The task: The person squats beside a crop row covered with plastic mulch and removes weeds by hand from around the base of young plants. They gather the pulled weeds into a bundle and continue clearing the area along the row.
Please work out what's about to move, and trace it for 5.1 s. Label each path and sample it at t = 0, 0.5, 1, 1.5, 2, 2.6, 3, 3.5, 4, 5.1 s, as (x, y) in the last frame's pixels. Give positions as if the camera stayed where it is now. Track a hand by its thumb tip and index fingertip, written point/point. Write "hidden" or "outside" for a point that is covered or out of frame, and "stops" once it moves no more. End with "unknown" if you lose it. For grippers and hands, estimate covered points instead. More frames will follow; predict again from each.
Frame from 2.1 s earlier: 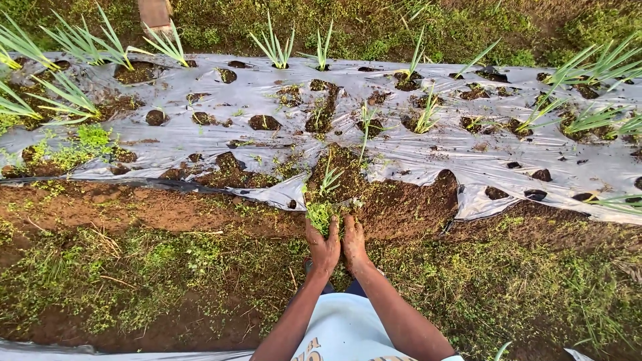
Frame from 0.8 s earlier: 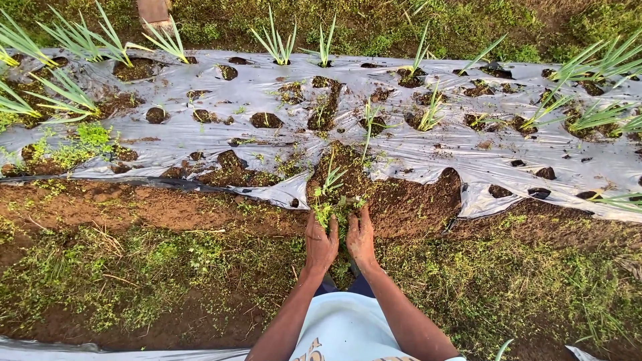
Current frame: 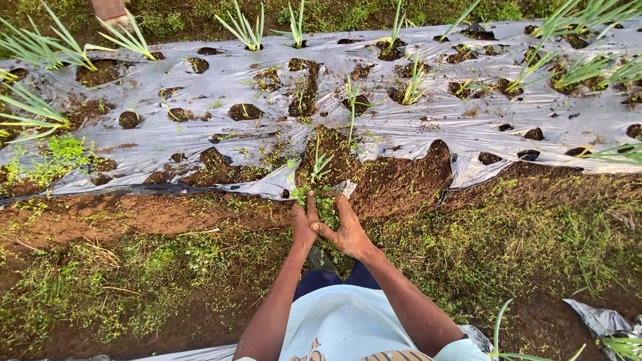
bundle of green weeds: (318, 204) (326, 207) (356, 215) (424, 194) (452, 182) (447, 185) (472, 173) (461, 174) (441, 182) (437, 181)
left hand: (315, 209)/(314, 216) (321, 208)/(315, 213) (339, 203)/(316, 201) (407, 197)/(393, 188) (446, 189)/(416, 181) (441, 188)/(410, 188) (462, 173)/(422, 178) (451, 175)/(414, 180) (438, 183)/(398, 189) (427, 187)/(398, 185)
right hand: (310, 222)/(323, 192) (330, 213)/(343, 198) (363, 215)/(376, 199) (433, 193)/(435, 178) (482, 179)/(467, 163) (471, 178)/(461, 173) (503, 177)/(487, 162) (496, 175)/(489, 161) (465, 178)/(455, 158) (460, 171)/(447, 163)

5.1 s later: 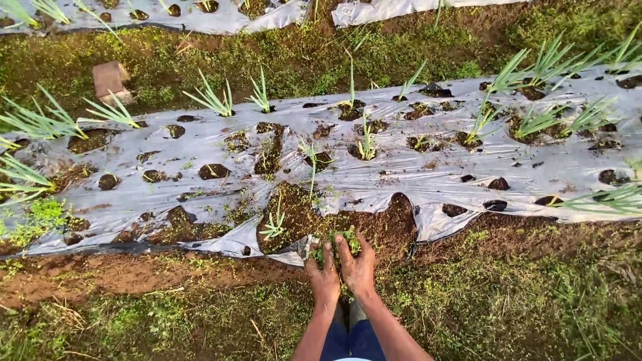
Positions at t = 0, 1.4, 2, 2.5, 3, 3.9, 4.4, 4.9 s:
bundle of green weeds: (337, 247) (478, 268) (503, 265) (505, 251) (538, 248) outside outside outside
left hand: (324, 254)/(312, 249) (458, 264)/(437, 269) (489, 282)/(486, 270) (500, 257)/(483, 272) (560, 256)/(524, 259) outside/(620, 282) outside outside
right hand: (340, 240)/(348, 228) (511, 270)/(489, 258) (525, 270)/(516, 264) (522, 258)/(516, 244) (531, 259)/(538, 245) outside outside outside

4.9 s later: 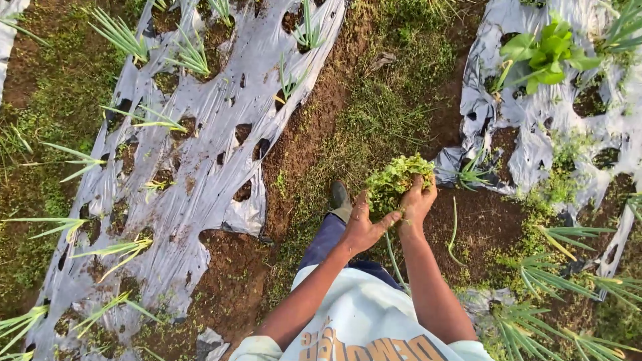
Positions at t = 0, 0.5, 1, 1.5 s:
bundle of green weeds: (398, 182) (357, 98) (315, 85) outside
left hand: (394, 218)/(368, 189) (362, 113)/(360, 131) (328, 92)/(319, 113) outside/(321, 25)
right hand: (420, 190)/(418, 182) (373, 104)/(378, 85) (333, 88)/(334, 62) outside

